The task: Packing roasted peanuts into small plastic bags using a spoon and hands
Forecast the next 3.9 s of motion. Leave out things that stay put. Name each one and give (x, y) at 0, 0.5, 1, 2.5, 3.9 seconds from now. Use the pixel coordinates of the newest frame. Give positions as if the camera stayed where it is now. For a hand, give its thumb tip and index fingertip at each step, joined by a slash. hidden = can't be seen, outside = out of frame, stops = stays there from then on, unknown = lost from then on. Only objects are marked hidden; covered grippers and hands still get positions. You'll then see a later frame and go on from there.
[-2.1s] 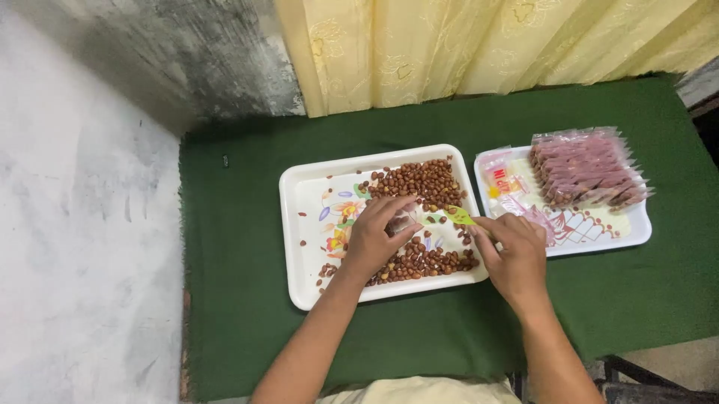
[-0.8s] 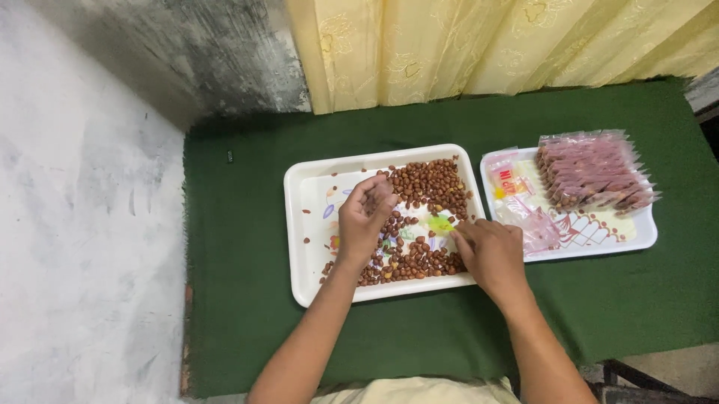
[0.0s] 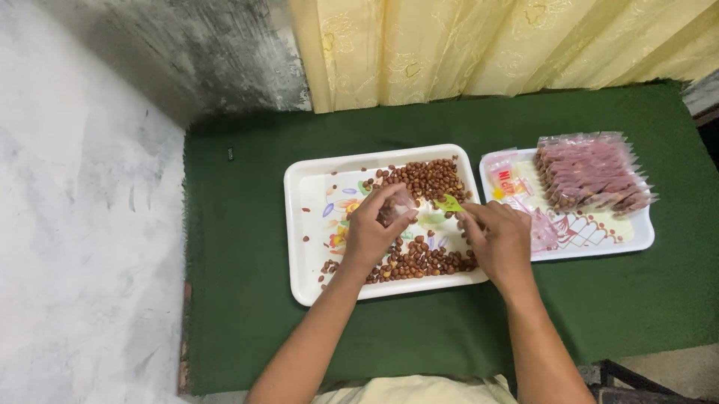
small green plastic spoon: (456, 206) (436, 208) (449, 209) (417, 209) (436, 205)
small clear plastic bag: (395, 206) (401, 214) (379, 194) stops
left hand: (418, 211)/(403, 183) (423, 220)/(415, 188) (399, 197)/(385, 175) stops
right hand: (462, 217)/(460, 208) (442, 218)/(437, 209) (458, 220)/(454, 209) (423, 216)/(421, 211) (448, 216)/(442, 209)

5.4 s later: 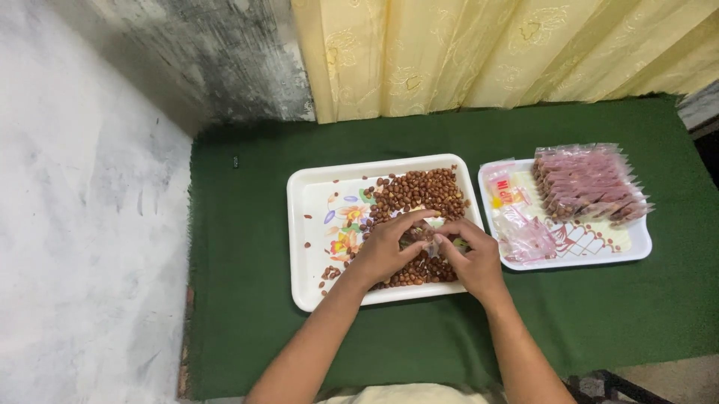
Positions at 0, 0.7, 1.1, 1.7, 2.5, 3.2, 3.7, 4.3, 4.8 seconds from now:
small clear plastic bag: (420, 236) (539, 239) (632, 228) (615, 211) (614, 207) hidden hidden hidden hidden
right hand: (436, 240)/(435, 233) (556, 243)/(553, 239) (648, 236)/(641, 225) (630, 225)/(616, 211) (633, 222)/(628, 208) (604, 242)/(601, 233) (601, 246)/(601, 230) (528, 231)/(528, 199) (532, 224)/(528, 203)

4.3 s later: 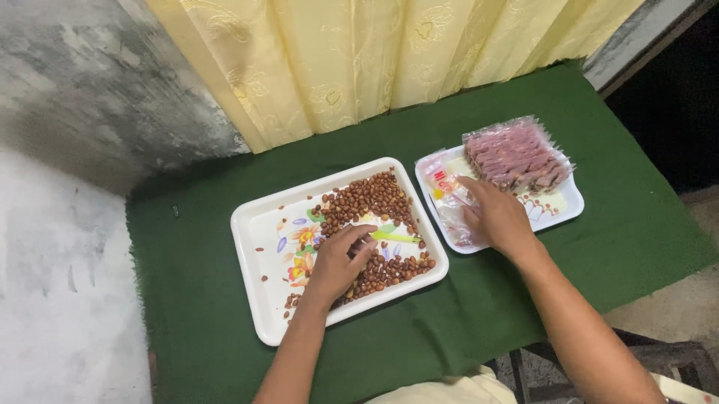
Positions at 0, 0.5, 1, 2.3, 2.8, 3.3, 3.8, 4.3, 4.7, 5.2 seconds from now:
small clear plastic bag: hidden (458, 201) (403, 212) (360, 241) stops
left hand: (373, 246)/(375, 230) (371, 247)/(374, 230) (373, 246)/(358, 210) (372, 252)/(360, 216) (371, 251)/(363, 220) (368, 246)/(361, 218) (367, 245)/(356, 216) (371, 247)/(361, 221) (368, 246)/(362, 219) (359, 239)/(354, 220)
right hand: (467, 213)/(459, 183) (468, 206)/(459, 187) (423, 222)/(422, 201) (375, 235)/(374, 221) (373, 237)/(372, 224) (375, 237)/(369, 231) (374, 238)/(369, 233) (372, 239)/(369, 237) (374, 239)/(374, 232) (369, 242)/(371, 234)

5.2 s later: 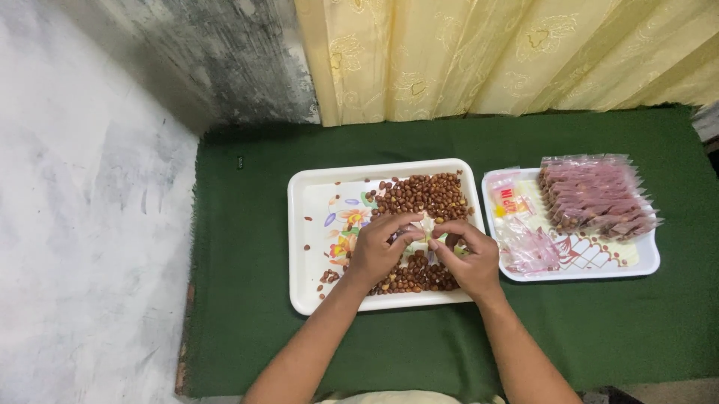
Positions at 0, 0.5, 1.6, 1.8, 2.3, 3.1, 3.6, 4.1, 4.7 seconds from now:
small clear plastic bag: (419, 235) (418, 235) (420, 234) (421, 233) (420, 230) (418, 231) (419, 236) (415, 237) (396, 217)
left hand: (422, 234)/(423, 214) (418, 228)/(422, 214) (424, 238)/(426, 212) (421, 232)/(427, 212) (415, 229)/(419, 206) (425, 241)/(424, 212) (431, 247)/(432, 219) (428, 243)/(430, 218) (412, 220)/(402, 196)
right hand: (429, 240)/(433, 231) (428, 241)/(433, 228) (426, 239)/(423, 234) (424, 240)/(422, 235) (428, 236)/(431, 233) (436, 234)/(440, 232) (433, 239)/(433, 233) (434, 241)/(429, 235) (442, 246)/(446, 243)

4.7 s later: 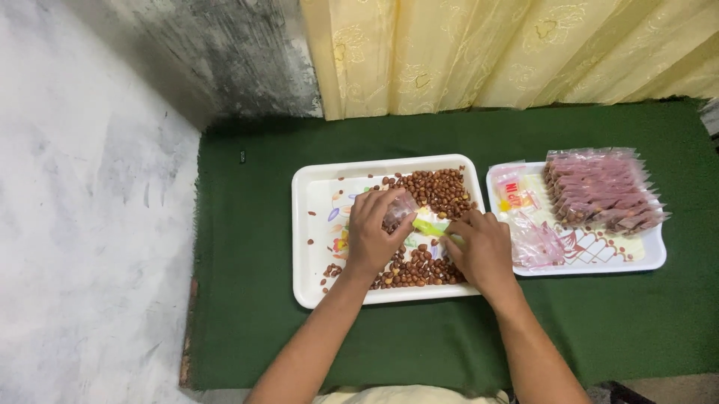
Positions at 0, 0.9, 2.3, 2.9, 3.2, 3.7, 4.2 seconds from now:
small green plastic spoon: (436, 230) (449, 219) (457, 212) (446, 216) (441, 211) (464, 208) (438, 212)
small clear plastic bag: (400, 211) (402, 216) (403, 218) (380, 202) (390, 205) (403, 212) (403, 216)
left hand: (415, 214)/(406, 190) (416, 218)/(409, 194) (424, 222)/(414, 194) (395, 201)/(387, 181) (405, 208)/(394, 183) (419, 219)/(411, 190) (422, 222)/(413, 193)
right hand: (445, 241)/(449, 237) (457, 225)/(453, 220) (471, 223)/(465, 211) (453, 225)/(451, 220) (448, 220)/(443, 213) (476, 216)/(470, 206) (455, 220)/(443, 210)

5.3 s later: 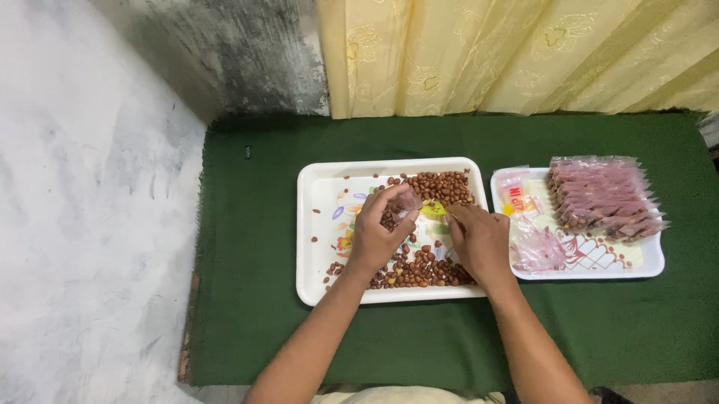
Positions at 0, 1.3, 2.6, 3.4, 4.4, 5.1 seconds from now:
small green plastic spoon: (442, 210) (460, 207) (446, 227) (436, 210) (442, 210) (436, 206)
small clear plastic bag: (401, 208) (378, 198) (394, 199) (397, 206) (405, 215) (402, 214)
left hand: (418, 213)/(407, 186) (391, 192)/(387, 180) (400, 205)/(391, 181) (415, 214)/(401, 184) (423, 224)/(414, 197) (422, 219)/(411, 194)
right hand: (449, 220)/(445, 212) (471, 218)/(465, 206) (453, 236)/(451, 228) (446, 218)/(442, 211) (452, 222)/(443, 212) (445, 217)/(437, 208)

